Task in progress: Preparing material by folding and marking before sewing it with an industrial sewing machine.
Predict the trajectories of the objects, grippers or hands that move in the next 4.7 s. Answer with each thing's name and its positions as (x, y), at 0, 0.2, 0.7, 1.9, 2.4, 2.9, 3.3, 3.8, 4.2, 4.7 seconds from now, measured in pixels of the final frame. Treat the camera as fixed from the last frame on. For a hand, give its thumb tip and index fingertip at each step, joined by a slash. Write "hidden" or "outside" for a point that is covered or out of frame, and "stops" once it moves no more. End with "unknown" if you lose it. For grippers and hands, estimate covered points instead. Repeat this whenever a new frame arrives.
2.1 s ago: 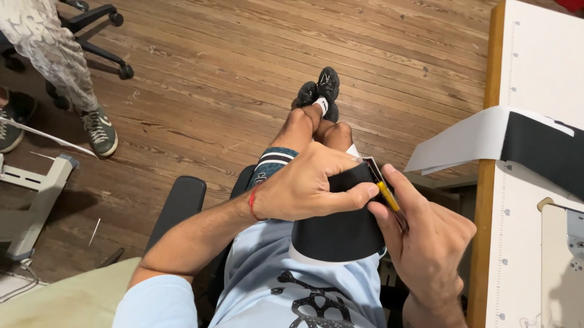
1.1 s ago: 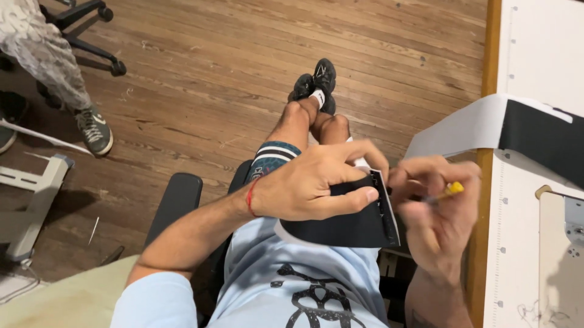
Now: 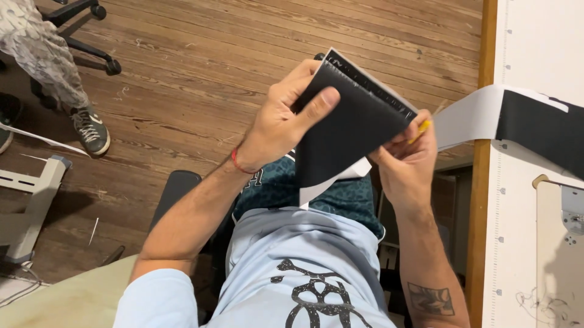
black and white fabric strip: (349, 123) (355, 119) (358, 146) (552, 140) outside outside outside (557, 60) (520, 50) (520, 50)
stack of black and white fabric strips: (522, 118) (522, 118) (522, 118) (522, 118) (522, 118) (543, 136) (558, 149) (543, 88) (553, 80) (553, 80)
yellow-handled seam ripper: (422, 128) (445, 127) (484, 133) hidden hidden hidden outside hidden hidden hidden
loose black thread scraps: (543, 304) (543, 304) (543, 304) (543, 304) (543, 304) (543, 304) (543, 304) (543, 304) (543, 304) outside
left hand: (334, 97)/(346, 96) (344, 113)/(346, 104) (328, 83)/(302, 104) (383, 123)/(384, 123) (541, 129)/outside (501, 170)/(553, 130) (499, 123)/(532, 93) (493, 73)/(526, 41) (527, 165)/(531, 169) outside
right hand: (367, 143)/(409, 139) (385, 131)/(429, 135) (419, 136)/(460, 138) unknown

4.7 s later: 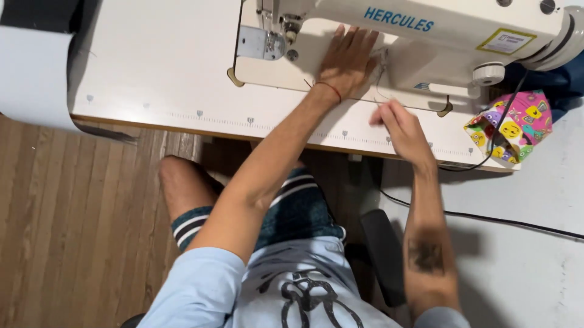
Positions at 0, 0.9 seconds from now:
loose black thread scraps: (381, 66) (372, 46)
left hand: (376, 58)/(376, 32) (382, 66)/(378, 63)
right hand: (382, 106)/(374, 121) (414, 108)/(424, 94)

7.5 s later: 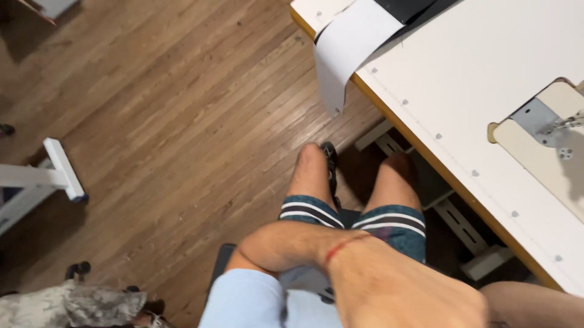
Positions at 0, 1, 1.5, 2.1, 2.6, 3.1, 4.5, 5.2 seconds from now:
right hand: (486, 295)/(514, 261) (351, 225)/(350, 206) (326, 206)/(334, 169) (321, 172)/(329, 143) (315, 154)/(333, 131) (317, 158)/(331, 133) (312, 160)/(321, 138) (319, 159)/(330, 139)

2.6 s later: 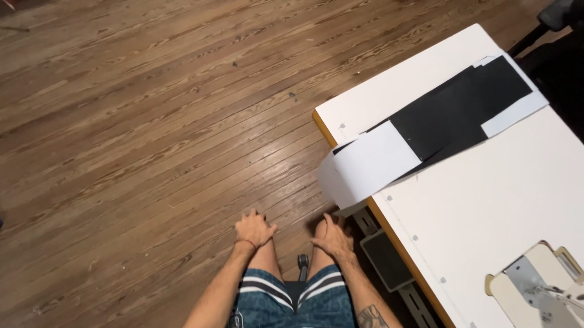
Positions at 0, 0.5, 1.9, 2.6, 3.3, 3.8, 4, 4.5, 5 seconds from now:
left hand: (277, 227)/(264, 222) (272, 234)/(260, 220) (273, 257)/(260, 228) (273, 244)/(262, 224) (272, 245)/(263, 227) (269, 251)/(259, 231) (270, 244)/(260, 225) (251, 237)/(249, 221) (173, 211)/(173, 218)
right hand: (305, 238)/(325, 213) (307, 241)/(323, 215) (304, 248)/(315, 223) (309, 244)/(320, 220) (310, 245)/(322, 222) (307, 243)/(318, 219) (304, 238)/(313, 216) (292, 265)/(302, 250) (233, 160)/(236, 150)

